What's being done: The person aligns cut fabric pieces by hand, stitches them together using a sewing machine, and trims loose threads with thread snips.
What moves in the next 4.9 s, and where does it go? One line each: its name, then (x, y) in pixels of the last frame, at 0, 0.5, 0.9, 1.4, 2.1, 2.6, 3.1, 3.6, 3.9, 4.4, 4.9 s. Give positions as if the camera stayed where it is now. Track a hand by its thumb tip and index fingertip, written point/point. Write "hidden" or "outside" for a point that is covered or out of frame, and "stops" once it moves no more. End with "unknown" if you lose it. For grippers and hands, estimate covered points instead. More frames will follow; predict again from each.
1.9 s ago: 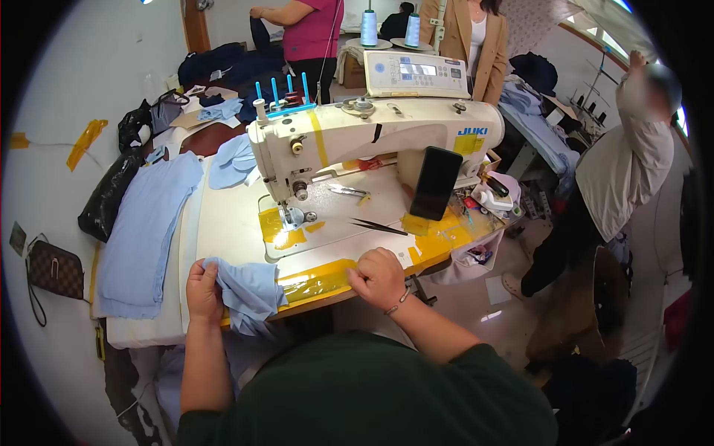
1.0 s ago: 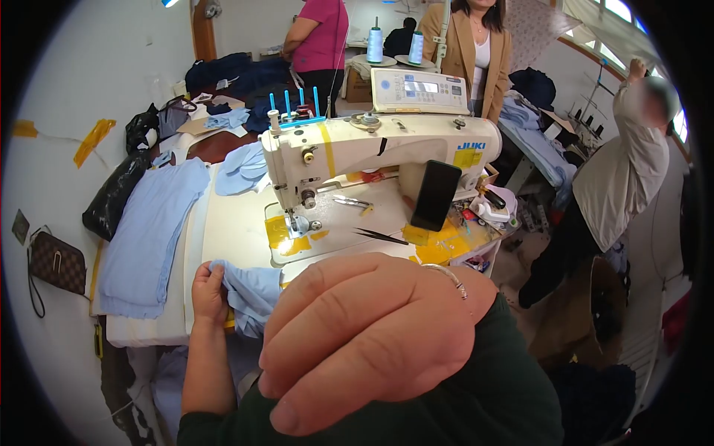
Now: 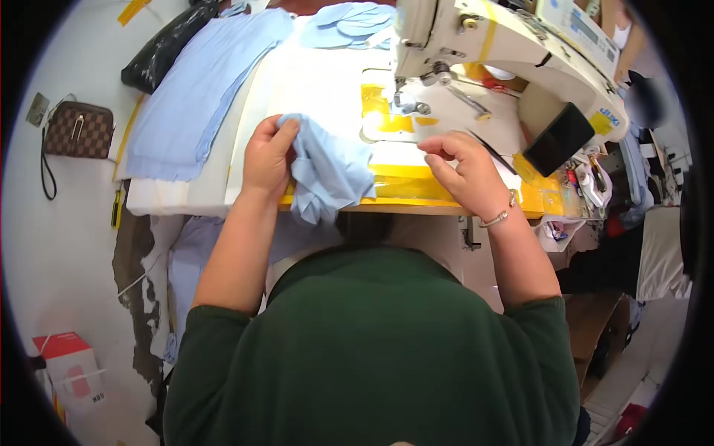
light blue garment panel: (328, 169) (320, 151) (331, 150) (340, 169) (338, 145) (357, 153) (377, 153) (371, 157) (363, 159) (363, 157) (368, 155)
light blue oval fabric pad: hidden hidden hidden hidden hidden (353, 173) (343, 162) (329, 168) stops
left hand: (292, 120)/(294, 117) (292, 91)/(300, 95) (300, 134)/(299, 107) (302, 126)/(294, 100) (283, 80)/(277, 66) (278, 135)/(282, 121) (311, 105)/(314, 88) (312, 131)/(315, 111) (305, 135)/(312, 120) (296, 128)/(304, 119) (300, 135)/(303, 126)
right hand: (434, 154)/(428, 144) (347, 133)/(340, 107) (369, 90)/(354, 88) (382, 134)/(392, 125) (424, 128)/(427, 118) (458, 179)/(453, 174) (456, 136)/(456, 125) (455, 134)/(455, 125) (432, 159)/(427, 143) (433, 143)/(434, 129) (428, 127)/(431, 118)

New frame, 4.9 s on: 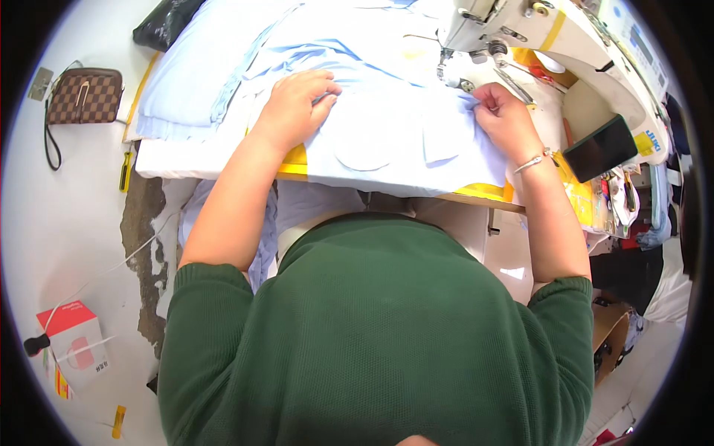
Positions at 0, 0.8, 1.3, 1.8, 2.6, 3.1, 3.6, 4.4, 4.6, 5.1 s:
light blue garment panel: (404, 128) (409, 131) (406, 129) (420, 147) (422, 154) (428, 165) (444, 155) (445, 135) (436, 132) (414, 127)
light blue oval fabric pad: (360, 136) (356, 134) (356, 134) (378, 173) (402, 177) (407, 138) (410, 101) (363, 64) (344, 60) (300, 48)
left hand: (330, 99)/(334, 90) (328, 97)/(332, 90) (332, 98)/(335, 88) (397, 136)/(395, 126) (397, 156)/(386, 145) (466, 171)/(464, 160) (423, 146)/(412, 128) (390, 100)/(383, 67) (355, 78)/(362, 62) (259, 34)/(276, 19)
right hand: (472, 107)/(476, 98) (486, 93)/(474, 87) (461, 115)/(454, 95) (489, 144)/(496, 121) (494, 136)/(490, 129) (443, 137)/(430, 118) (483, 162)/(481, 141) (487, 133)/(476, 104) (481, 146)/(477, 106) (450, 144)/(448, 109)

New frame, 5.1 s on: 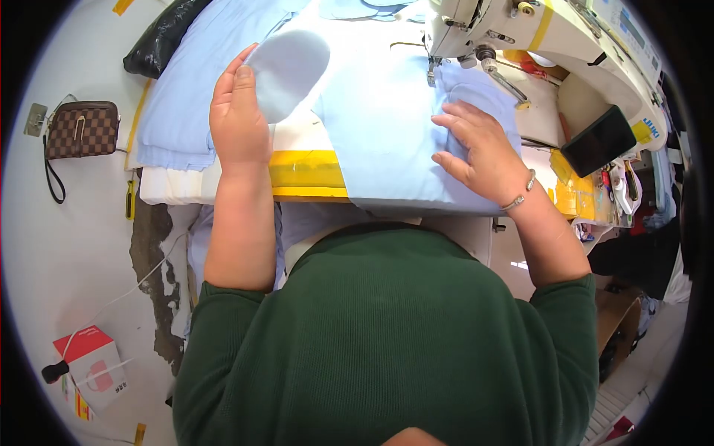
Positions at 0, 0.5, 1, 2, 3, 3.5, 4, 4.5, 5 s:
light blue garment panel: (407, 139) (394, 133) (394, 133) (420, 133) (416, 127) stops
light blue oval fabric pad: (286, 74) (315, 101) (293, 86) (331, 50) (293, 42) (308, 62) stops
left hand: (243, 65)/(259, 47) (303, 113)/(311, 101) (288, 108)/(292, 102) (333, 69)/(330, 64) (279, 41)/(283, 34) outside unknown
right hand: (444, 154)/(440, 119) (385, 156)/(383, 138) (360, 99)/(363, 105) (471, 101)/(474, 101) (381, 130)/(379, 122) unknown

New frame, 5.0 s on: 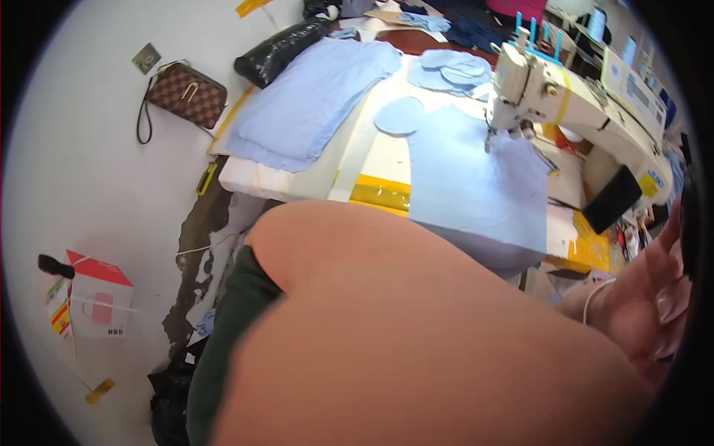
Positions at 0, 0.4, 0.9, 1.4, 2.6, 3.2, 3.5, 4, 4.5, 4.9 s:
light blue garment panel: (474, 184) (474, 184) (474, 184) (474, 184) (474, 184) (474, 184) (474, 184) (474, 184) (471, 178) (479, 166)

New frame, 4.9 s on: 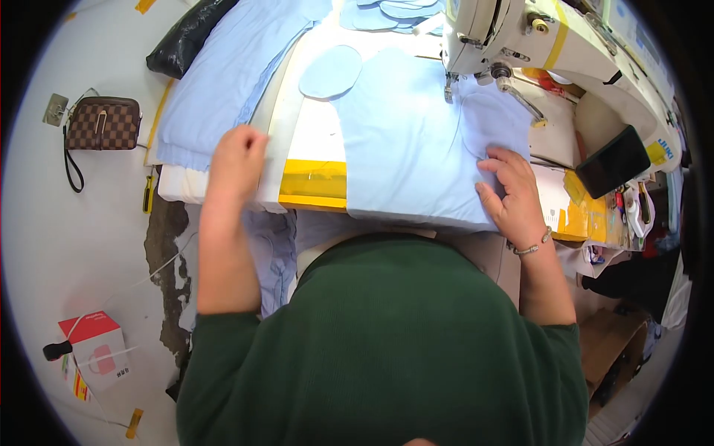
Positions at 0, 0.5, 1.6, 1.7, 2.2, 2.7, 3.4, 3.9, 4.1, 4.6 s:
light blue oval fabric pad: (330, 72) (330, 72) (347, 64) (377, 86) (414, 169) (386, 222) (391, 158) (413, 118) (412, 119) (412, 125)
left hand: (269, 137)/(263, 143) (370, 159)/(369, 132) (331, 55)/(323, 63) (355, 75)/(347, 82) (378, 156)/(373, 121) (352, 218)/(352, 176) (356, 140)/(358, 105) (391, 106)/(400, 81) (390, 107)/(397, 86) (390, 110)/(399, 92)
right hand: (483, 187)/(487, 166) (486, 187)/(491, 150) (484, 185)/(492, 147) (467, 175)/(468, 138) (453, 178)/(444, 172) (419, 230)/(406, 210) (482, 169)/(479, 141) (428, 116)/(426, 90) (433, 118)/(425, 91) (435, 123)/(424, 93)

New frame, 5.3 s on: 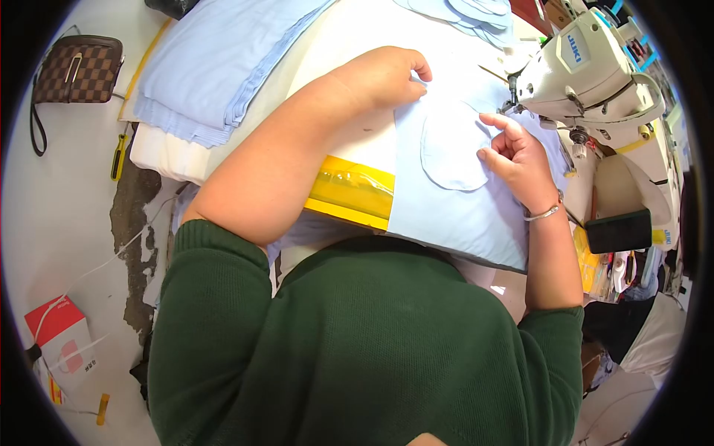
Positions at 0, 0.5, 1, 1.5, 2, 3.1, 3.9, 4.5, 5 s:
light blue garment panel: (469, 195) (469, 195) (469, 195) (469, 195) (469, 195) (482, 189) (469, 190) stops
left hand: (418, 90)/(423, 79) (417, 81)/(415, 73) (434, 83)/(435, 76) (434, 74)/(434, 67) (415, 57)/(416, 50) (470, 181)/(472, 164) (457, 93)/(448, 86) (458, 100)/(448, 93) (458, 103)/(449, 96)
right hand: (480, 154)/(479, 120) (483, 155)/(480, 122) (482, 156)/(482, 126) (482, 156)/(481, 125) (482, 153)/(482, 121) (540, 186)/(535, 166) (496, 189)/(494, 178) (493, 184)/(493, 180) (490, 187)/(490, 183)

